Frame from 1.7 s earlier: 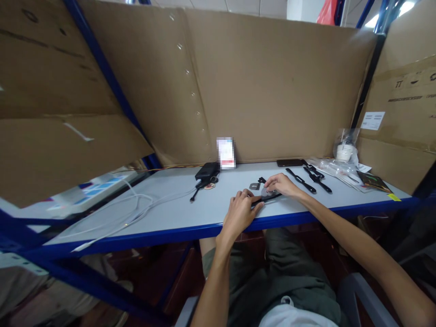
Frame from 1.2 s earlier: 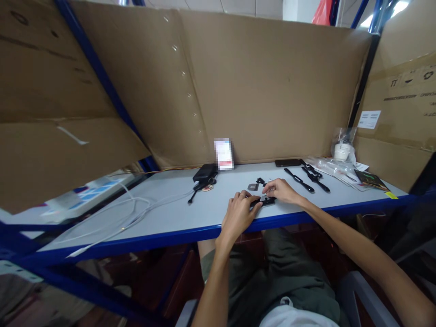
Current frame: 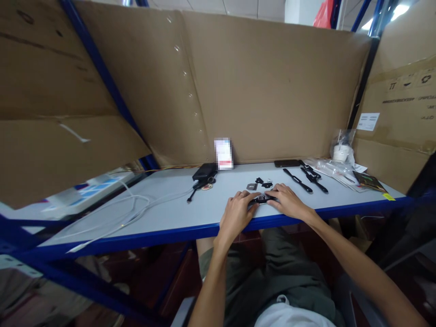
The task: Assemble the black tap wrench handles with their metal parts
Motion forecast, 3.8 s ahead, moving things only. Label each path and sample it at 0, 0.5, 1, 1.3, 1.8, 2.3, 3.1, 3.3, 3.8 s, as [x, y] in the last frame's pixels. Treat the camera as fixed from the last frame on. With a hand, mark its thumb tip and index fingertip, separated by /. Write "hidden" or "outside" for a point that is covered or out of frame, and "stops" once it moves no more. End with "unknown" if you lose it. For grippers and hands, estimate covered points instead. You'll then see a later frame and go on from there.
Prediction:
small black clamp piece: [267, 184] [267, 184] [267, 184] [264, 184] [270, 185] [262, 196] stops
right hand: [268, 201]/[264, 194] [268, 201]/[263, 192] [276, 181]/[272, 181] [263, 187]/[261, 183] [273, 183]/[267, 180] [264, 193]/[261, 192] [273, 186]/[274, 186] [270, 190]/[268, 187] [266, 191]/[262, 192]

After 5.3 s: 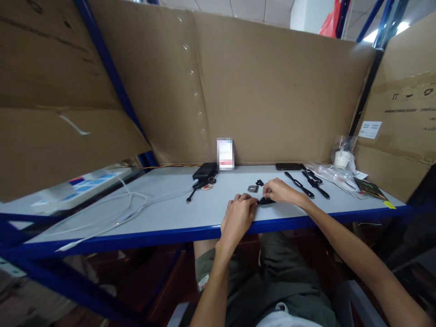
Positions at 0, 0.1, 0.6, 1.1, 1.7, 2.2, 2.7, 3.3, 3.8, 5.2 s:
right hand: [268, 195]/[263, 200] [269, 194]/[262, 198] [263, 196]/[262, 194] [262, 195]/[263, 194] [264, 195]/[260, 197] [263, 194]/[258, 193] [264, 198]/[265, 197] stops

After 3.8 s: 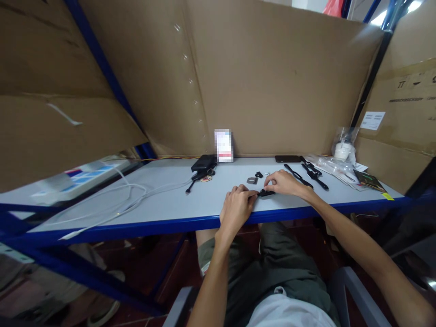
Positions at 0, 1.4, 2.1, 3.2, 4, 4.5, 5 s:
right hand: [264, 188]/[264, 187] [266, 183]/[265, 188] [276, 193]/[268, 191] [280, 193]/[270, 192] [280, 193]/[270, 192] [277, 195]/[272, 192] [275, 196]/[272, 193]

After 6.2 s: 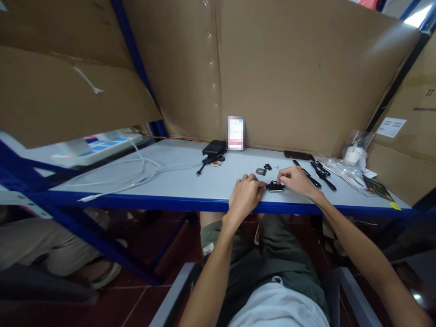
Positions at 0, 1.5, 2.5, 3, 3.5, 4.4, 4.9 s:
black wrench handle: [274, 187] [273, 187] [305, 171] [318, 172] stops
black wrench handle: [307, 174] [307, 174] [307, 174] [307, 174] [307, 174] [283, 188] [279, 184]
left hand: [263, 187]/[267, 185] [261, 187]/[266, 184] [262, 185]/[262, 178] [262, 186]/[263, 179] [261, 186]/[262, 180] [265, 189]/[267, 182] [265, 188]/[266, 184]
right hand: [283, 179]/[276, 185] [272, 183]/[274, 183] [310, 169]/[311, 168] [314, 181]/[314, 182] [319, 188]/[319, 186] [290, 193]/[288, 192] [411, 115]/[428, 78]

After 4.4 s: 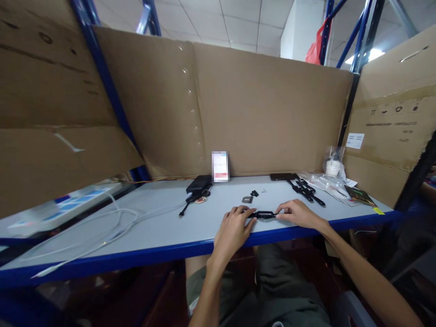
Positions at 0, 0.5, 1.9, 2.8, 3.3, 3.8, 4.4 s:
square metal plate: [247, 200] [247, 200] [260, 194] [271, 196] [273, 205] [266, 217] [262, 216]
left hand: [253, 217]/[255, 208] [253, 216]/[254, 211] [250, 217]/[251, 214] stops
right hand: [278, 216]/[276, 215] [355, 134]/[357, 108] [258, 199]/[259, 196] [272, 195]/[272, 193] [274, 205]/[275, 201] [267, 220]/[263, 211] [264, 217]/[259, 213]

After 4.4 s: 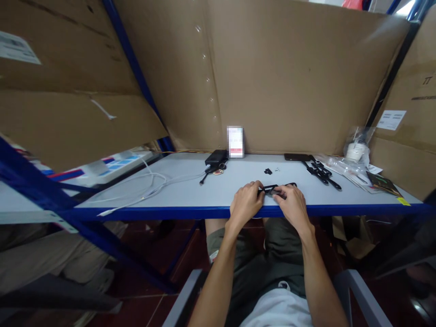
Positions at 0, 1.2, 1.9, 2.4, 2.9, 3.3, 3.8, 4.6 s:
small black clamp piece: [268, 171] [268, 171] [268, 171] [268, 171] [267, 169] [274, 189] stops
right hand: [276, 194]/[272, 190] [282, 192]/[275, 187] [285, 199]/[273, 193] [290, 178]/[282, 174] [263, 170]/[267, 167] [274, 187]/[275, 187] [272, 188]/[274, 187] [276, 172]/[277, 171]

